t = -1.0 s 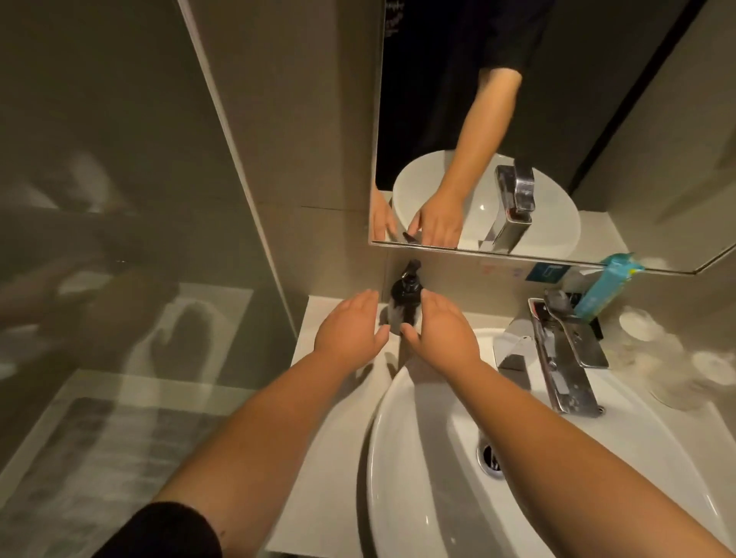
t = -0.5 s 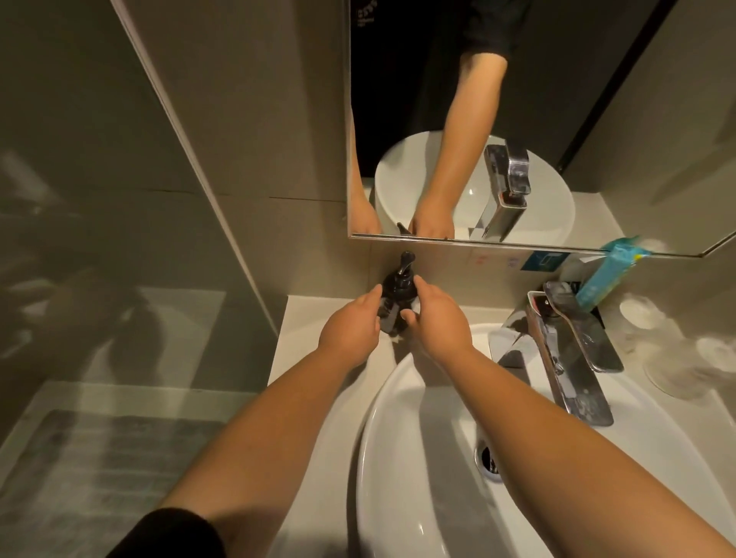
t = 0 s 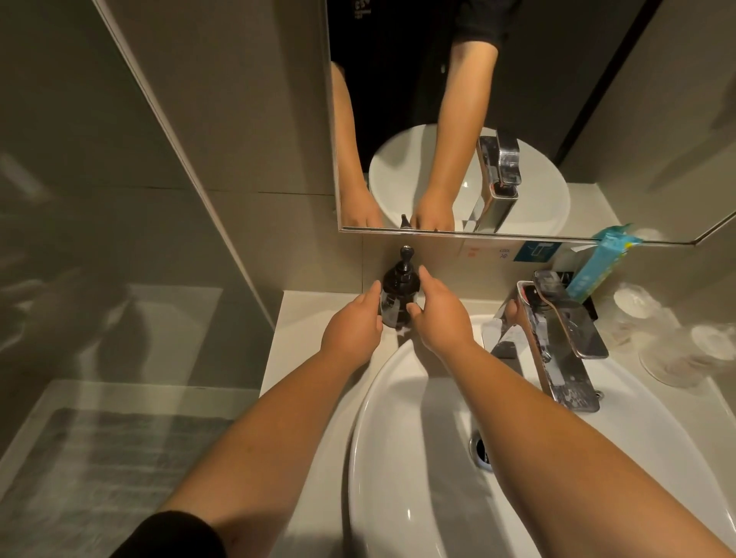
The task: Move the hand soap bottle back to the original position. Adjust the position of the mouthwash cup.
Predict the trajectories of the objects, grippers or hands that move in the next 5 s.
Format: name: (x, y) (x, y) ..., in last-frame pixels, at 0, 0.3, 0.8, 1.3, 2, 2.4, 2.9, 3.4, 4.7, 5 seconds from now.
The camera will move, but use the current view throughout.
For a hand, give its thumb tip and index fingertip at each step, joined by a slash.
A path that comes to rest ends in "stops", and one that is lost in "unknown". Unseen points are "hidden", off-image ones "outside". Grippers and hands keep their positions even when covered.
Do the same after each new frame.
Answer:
plastic-wrapped clear cup: (624, 314) (624, 314) (624, 314) (624, 314) (624, 314) (624, 314) (624, 314) (624, 314) (625, 316) (664, 311)
left hand: (375, 311)/(375, 275) (380, 308)/(382, 273) (389, 305)/(388, 271) (391, 306)/(389, 271) (401, 372)/(393, 322) (467, 447)/(459, 380) (620, 498)/(593, 427) (659, 447)/(638, 388) (599, 386)/(580, 345) (601, 386)/(580, 344)
right hand: (414, 302)/(419, 264) (420, 303)/(420, 286) (425, 299)/(425, 275) (427, 298)/(425, 277) (429, 389)/(434, 355) (490, 458)/(498, 406) (619, 495)/(620, 433) (686, 464)/(686, 410) (614, 316)/(603, 281) (673, 303)/(671, 265)

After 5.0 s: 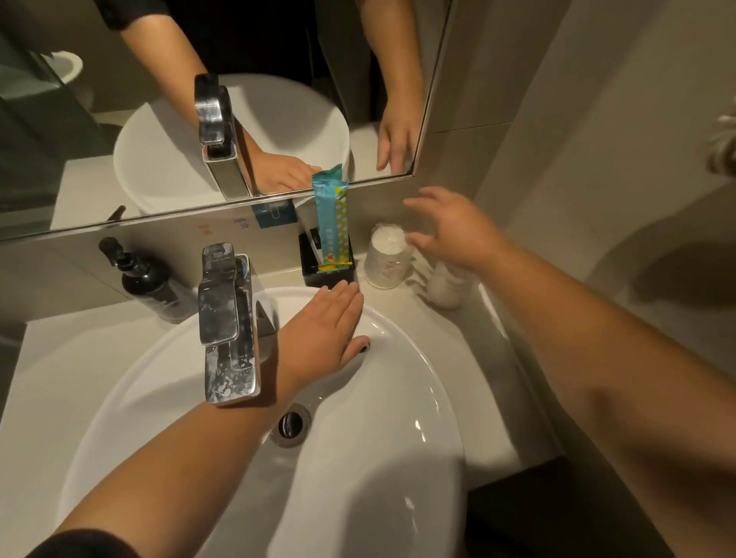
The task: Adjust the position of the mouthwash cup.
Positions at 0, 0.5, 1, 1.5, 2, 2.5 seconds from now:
plastic-wrapped clear cup: (446, 282) (451, 281) (445, 259) (438, 248) (444, 242) (444, 242)
right hand: (410, 238)/(408, 199) (453, 287)/(454, 258) (466, 261)/(446, 247) (459, 248)/(441, 236) (357, 272)/(351, 263) (359, 272)/(349, 271)

